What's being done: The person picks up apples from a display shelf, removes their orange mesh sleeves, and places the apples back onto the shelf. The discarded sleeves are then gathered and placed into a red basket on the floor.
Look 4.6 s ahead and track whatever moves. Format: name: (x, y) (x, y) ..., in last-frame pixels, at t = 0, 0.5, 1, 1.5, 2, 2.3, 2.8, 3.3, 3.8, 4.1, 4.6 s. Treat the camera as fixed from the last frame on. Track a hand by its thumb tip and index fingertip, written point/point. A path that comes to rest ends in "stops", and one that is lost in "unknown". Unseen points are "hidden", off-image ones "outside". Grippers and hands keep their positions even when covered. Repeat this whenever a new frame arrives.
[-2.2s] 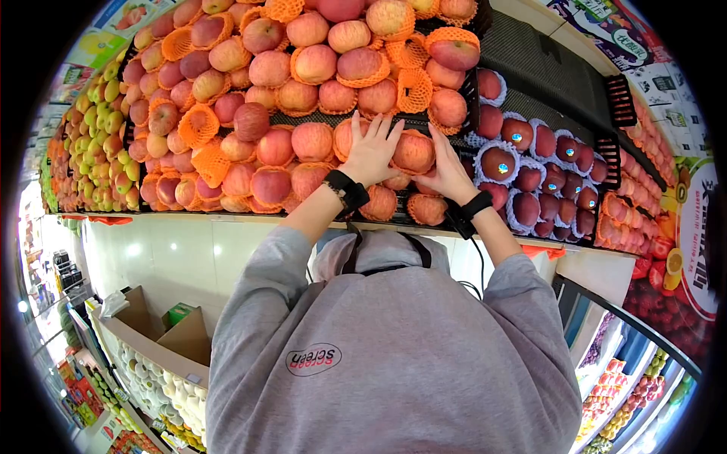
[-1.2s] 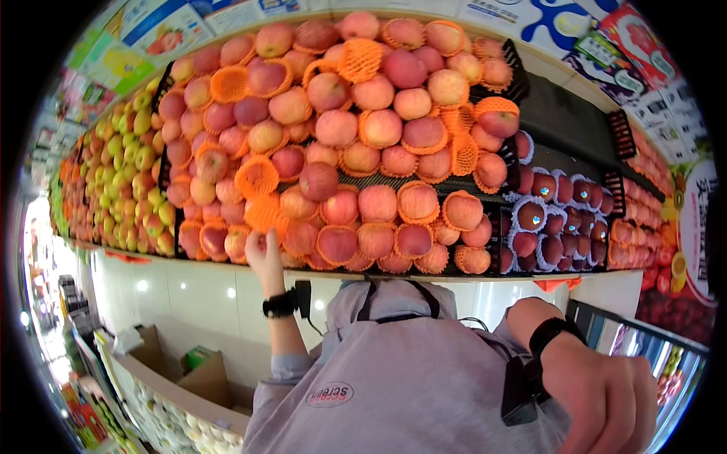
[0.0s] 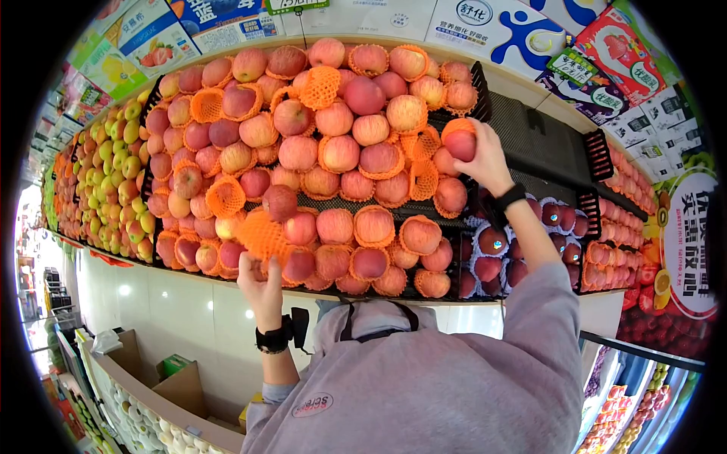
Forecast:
dark red apple in orange mesh: (460, 141) (393, 261) (357, 274) (415, 279) stops
yellow-red apple in orange mesh: (407, 113) (407, 113) (407, 113) (407, 113) (407, 113) (407, 113) (407, 113) (407, 113) (407, 113) (404, 113) (440, 163)
orange mesh sleeve: (261, 235) (295, 251) (327, 265) (356, 277) (359, 278) (359, 278) (356, 258) (394, 231) (361, 253) (369, 259) (357, 262)
orange mesh sleeve: (423, 179) (423, 179) (423, 179) (423, 179) (423, 179) (423, 179) (422, 173) (418, 231) (367, 244) (374, 251) (363, 255)
left hand: (272, 257)/(265, 257) (366, 257)/(375, 249) (337, 270)/(355, 266) (352, 275)/(358, 275) (359, 284)/(362, 279) (359, 283)/(362, 277) (348, 265)/(356, 257) (378, 233)/(388, 226) (348, 228)/(359, 229) (353, 236)/(362, 237) (344, 237)/(354, 242)
right hand: (459, 159)/(470, 119) (385, 285)/(405, 234) (357, 301)/(366, 251) (422, 294)/(421, 264) (425, 289)/(423, 259) (423, 294)/(430, 258) (413, 189)/(425, 190) (384, 265)/(385, 261) (416, 134)/(421, 96) (413, 129)/(399, 92) (443, 180)/(449, 137)

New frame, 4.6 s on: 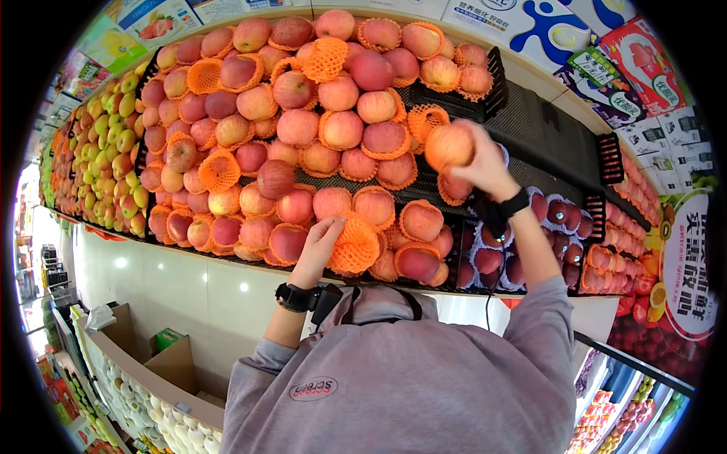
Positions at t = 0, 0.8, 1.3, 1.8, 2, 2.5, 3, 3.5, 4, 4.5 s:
yellow-red apple in orange mesh: (449, 148) (429, 164) (428, 165) (427, 165) (427, 164) (426, 165) (442, 139) (446, 141) (453, 155) (454, 114)
orange mesh sleeve: (353, 246) (392, 223) (383, 218) (387, 225) (350, 245) (315, 258) (311, 264) (354, 199) (378, 191) (387, 216)
orange mesh sleeve: (360, 239) (397, 219) (394, 220) (391, 220) (355, 239) (318, 254) (317, 259) (362, 195) (385, 188) (395, 212)
left hand: (340, 219)/(352, 224) (401, 193)/(414, 173) (396, 181)/(402, 165) (393, 194)/(406, 176) (355, 210)/(361, 190) (307, 230)/(304, 214) (304, 237)/(302, 221) (360, 161)/(350, 155) (385, 159)/(370, 135) (399, 189)/(386, 168)
right hand: (451, 166)/(461, 121) (431, 183)/(431, 146) (432, 183)/(430, 148) (434, 182)/(426, 147) (432, 183)/(423, 148) (432, 180)/(424, 146) (444, 156)/(449, 118) (447, 157)/(450, 119) (461, 170)/(452, 132) (452, 128)/(467, 94)

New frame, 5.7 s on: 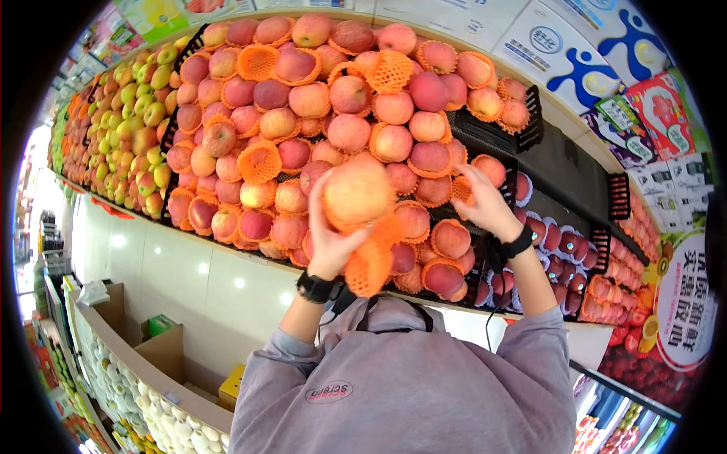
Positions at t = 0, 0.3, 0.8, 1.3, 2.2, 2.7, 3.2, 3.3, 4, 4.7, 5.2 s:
yellow-red apple in orange mesh: (359, 196) (280, 216) (339, 249) (346, 227) (347, 228) (346, 229) (334, 226) (331, 225) (317, 218) stops
orange mesh sleeve: (368, 267) (300, 272) (302, 303) (320, 276) (327, 280) (328, 281) (316, 279) (312, 277) (297, 273) (294, 269) (292, 269)
orange mesh sleeve: (385, 235) (321, 247) (351, 302) (356, 274) (360, 272) (360, 274) (348, 271) (345, 270) (329, 263) stops
orange mesh sleeve: (461, 187) (462, 199) (371, 217) (366, 208) (366, 207) (357, 203) (356, 209) (354, 211) (348, 221) stops
orange mesh sleeve: (389, 72) (389, 72) (389, 72) (389, 72) (389, 72) (389, 72) (389, 72) (389, 72) (381, 69) (460, 27) (467, 38)
left hand: (373, 225)/(328, 171) (284, 235)/(259, 210) (320, 267)/(325, 223) (336, 245)/(335, 212) (340, 249)/(336, 220) (342, 250)/(333, 211) (328, 247)/(321, 205) (325, 246)/(320, 204) (311, 237)/(307, 195) (303, 236)/(301, 196) (302, 235)/(304, 202)
right hand: (457, 202)/(457, 162) (466, 210)/(464, 199) (392, 224)/(389, 210) (426, 173)/(439, 139) (428, 173)/(439, 139) (426, 113)/(436, 69) (418, 109)/(426, 69) (416, 108)/(430, 65) (371, 89)/(390, 59) (447, 17)/(459, 8) (384, 121)/(383, 88)

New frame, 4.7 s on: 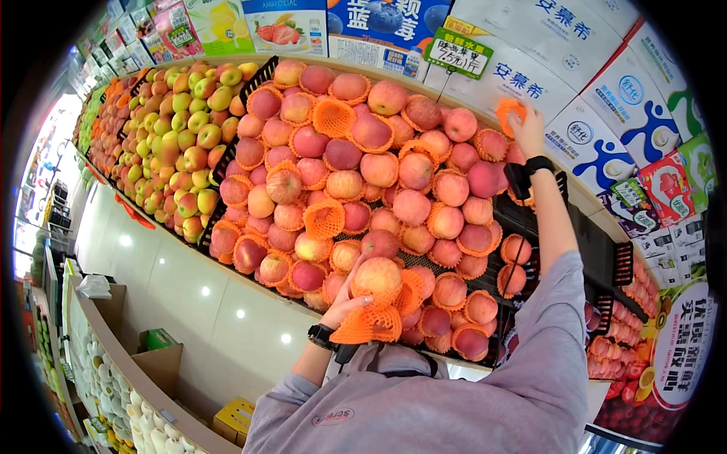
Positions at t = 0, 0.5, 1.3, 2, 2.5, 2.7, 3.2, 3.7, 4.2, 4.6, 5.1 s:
yellow-red apple in orange mesh: (376, 281) (377, 280) (378, 286) (382, 285) (380, 287) (381, 289) (396, 300) (349, 292) (392, 273) (375, 267) (287, 225)
pink-red apple: (451, 187) (448, 186) (461, 159) (508, 183) (527, 265) (518, 274) (494, 270) (506, 272) (446, 318) (446, 301) (406, 235)
orange mesh sleeve: (354, 327) (352, 326) (356, 334) (360, 333) (356, 336) (362, 339) (380, 351) (340, 342) (372, 325) (365, 314) (299, 271)
orange mesh sleeve: (384, 322) (384, 323) (388, 328) (391, 328) (391, 330) (394, 333) (411, 343) (375, 329) (403, 324) (397, 302) (338, 249)
left hand: (370, 299)/(365, 260) (369, 298)/(366, 265) (372, 304)/(367, 271) (378, 302)/(373, 266) (373, 304)/(373, 281) (375, 308)/(372, 285) (392, 320)/(385, 299) (346, 308)/(339, 293) (380, 284)/(401, 282) (361, 278)/(385, 271) (294, 239)/(302, 226)
right hand: (509, 112)/(519, 104) (444, 202)/(447, 171) (465, 161)/(471, 141) (531, 181)/(510, 168) (537, 270)/(531, 256) (513, 282)/(529, 257) (496, 284)/(499, 257) (503, 283)/(518, 258) (469, 325)/(441, 301) (469, 313)/(441, 277) (408, 248)/(408, 214)

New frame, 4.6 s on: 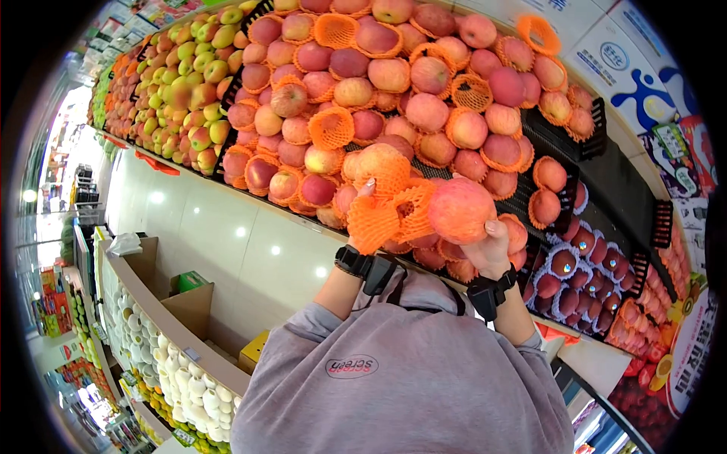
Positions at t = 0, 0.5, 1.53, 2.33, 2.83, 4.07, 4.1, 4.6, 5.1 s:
yellow-red apple in orange mesh: (381, 170) (285, 132) (252, 173) (336, 183) (350, 192) (315, 151) (316, 150) (318, 138) (319, 132)
pink-red apple: (461, 210) (407, 127) (495, 111) (528, 190) (527, 192) hidden hidden hidden (533, 193)
dark red apple: (505, 86) (505, 86) (505, 86) (505, 86) (505, 86) (508, 72) (505, 70) (468, 90) (468, 89)
orange mesh sleeve: (370, 224) (300, 179) (255, 227) (327, 249) (344, 260) (297, 209) (298, 207) (297, 191) (299, 182)
orange mesh sleeve: (407, 211) (341, 154) (297, 201) (380, 226) (394, 235) (345, 200) (345, 199) (344, 186) (344, 180)
left hand: (364, 181)/(394, 176) (291, 145)/(303, 133) (253, 193)/(259, 184) (347, 212)/(338, 203) (363, 223)/(358, 215) (294, 170)/(297, 180) (295, 169)/(298, 179) (304, 153)/(297, 165) (316, 162)/(317, 157)
right hand: (486, 222)/(454, 180) (409, 139)/(412, 107) (485, 131)/(492, 87) (524, 205)/(529, 174) (525, 206)/(526, 176) (497, 81)/(520, 50) (492, 82)/(512, 48) (466, 103)/(462, 67) (460, 87)/(473, 66)

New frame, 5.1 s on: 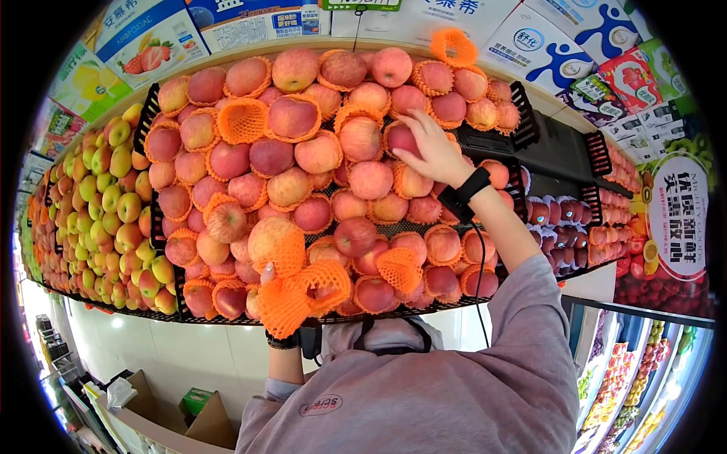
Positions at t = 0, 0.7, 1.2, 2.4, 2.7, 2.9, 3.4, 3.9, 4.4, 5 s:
yellow-red apple in orange mesh: (276, 246) (289, 271) (360, 262) (502, 250) (551, 219) (546, 218) (489, 170) (487, 177) (500, 184) (500, 184)
orange mesh sleeve: (284, 306) (305, 333) (371, 330) (479, 312) (492, 237) (488, 230) (445, 316) (444, 314) (456, 322) (415, 313)
orange mesh sleeve: (325, 285) (344, 301) (413, 303) (491, 305) (502, 234) (499, 227) (451, 296) (452, 298) (463, 310) (413, 288)
orange mesh sleeve: (454, 48) (511, 65) (488, 173) (517, 192) (504, 182) (504, 175) (436, 232) (434, 235) (455, 244) (331, 281)
left hand: (291, 281)/(286, 272) (308, 297)/(280, 283) (370, 291)/(359, 269) (508, 276)/(491, 232) (500, 221)/(489, 180) (492, 209)/(483, 186) (445, 273)/(417, 242) (446, 273)/(419, 242) (457, 284)/(438, 252) (390, 278)/(340, 265)
right hand: (401, 147)/(405, 118) (516, 91)/(512, 80) (494, 186)/(491, 184) (518, 258)/(509, 227) (568, 223)/(556, 203) (561, 221)/(556, 197) (494, 187)/(497, 157) (493, 194)/(492, 162) (508, 215)/(511, 179) (417, 314)/(398, 277)

